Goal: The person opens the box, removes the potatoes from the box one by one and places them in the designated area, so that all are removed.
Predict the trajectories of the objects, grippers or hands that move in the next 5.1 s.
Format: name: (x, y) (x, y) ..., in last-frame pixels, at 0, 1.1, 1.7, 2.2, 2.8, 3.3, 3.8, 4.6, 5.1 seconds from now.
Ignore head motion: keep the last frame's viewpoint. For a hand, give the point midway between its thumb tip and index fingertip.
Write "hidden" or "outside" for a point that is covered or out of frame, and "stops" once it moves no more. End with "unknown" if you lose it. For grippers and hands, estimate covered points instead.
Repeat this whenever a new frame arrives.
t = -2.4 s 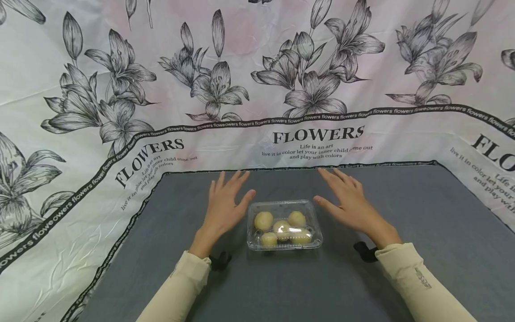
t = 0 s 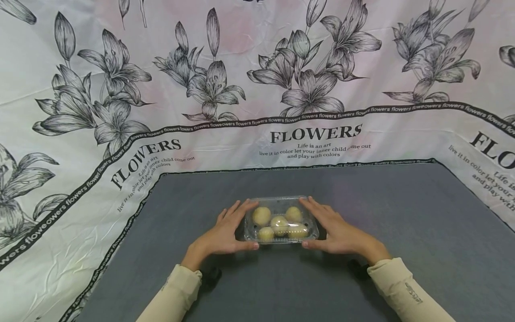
right hand: (304, 219) (304, 220) (305, 220) (305, 221) (306, 220) (307, 218) (307, 217) (309, 211) (310, 206)

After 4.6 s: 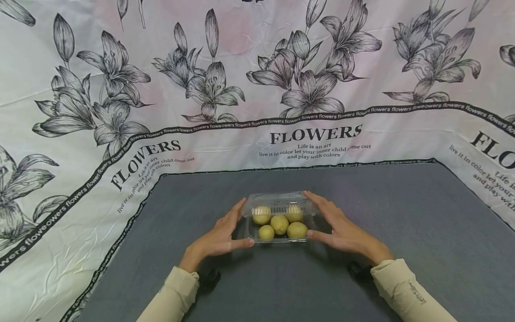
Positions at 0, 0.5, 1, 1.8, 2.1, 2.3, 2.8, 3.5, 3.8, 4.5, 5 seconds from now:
clear plastic clamshell box: (280, 216) (280, 215) (279, 213) (279, 208) stops
right hand: (309, 212) (310, 206) (309, 199) (310, 193) (310, 189) (309, 186) (309, 185) (307, 187) (308, 188) (304, 200) (304, 210)

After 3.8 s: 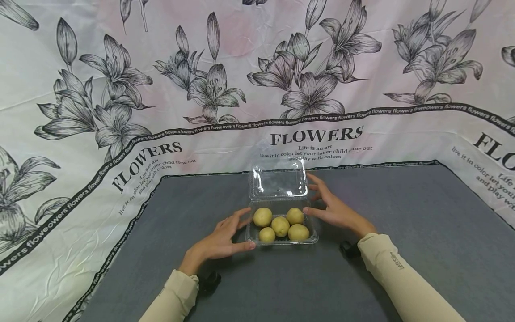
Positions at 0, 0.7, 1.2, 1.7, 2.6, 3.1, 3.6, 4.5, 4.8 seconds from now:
right hand: (309, 190) (305, 201) (305, 212) (301, 222) (298, 229) (298, 230) (295, 232) stops

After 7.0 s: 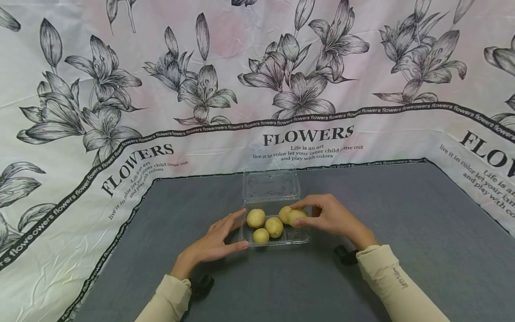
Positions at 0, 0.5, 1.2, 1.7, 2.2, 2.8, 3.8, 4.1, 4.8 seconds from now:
small yellow potato: (298, 218) (300, 214) (311, 207) (319, 207) (324, 211) stops
right hand: (296, 216) (300, 212) (312, 205) (318, 204) (323, 206) (324, 207) (325, 207) (325, 207) (325, 202)

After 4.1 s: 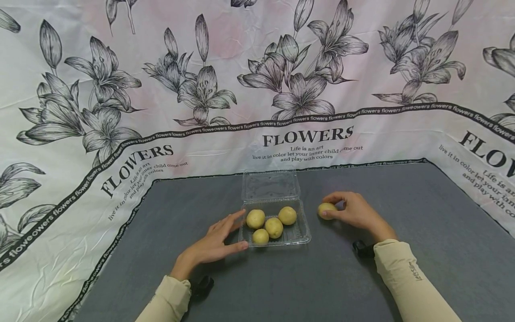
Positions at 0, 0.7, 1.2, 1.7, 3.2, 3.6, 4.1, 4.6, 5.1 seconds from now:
right hand: (325, 207) (325, 201) (322, 198) (315, 201) (290, 218) (288, 216) (288, 216) stops

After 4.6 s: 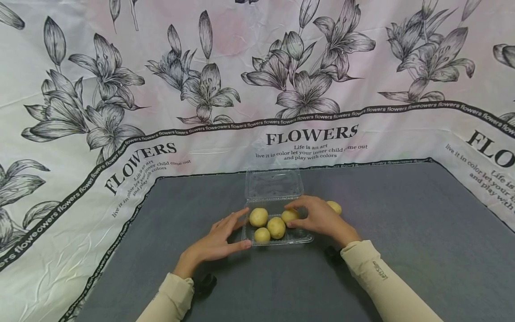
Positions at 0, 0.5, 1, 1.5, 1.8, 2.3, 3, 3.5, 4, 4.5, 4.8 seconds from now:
small yellow potato: (291, 217) (290, 218) (291, 219) (291, 219) (291, 219) (291, 219) (292, 215) (295, 211) (298, 208) (312, 199) (323, 195)
right hand: (290, 216) (289, 218) (290, 219) (290, 218) (290, 218) (290, 217) (291, 214) (294, 209) (298, 208) (312, 198) (323, 195)

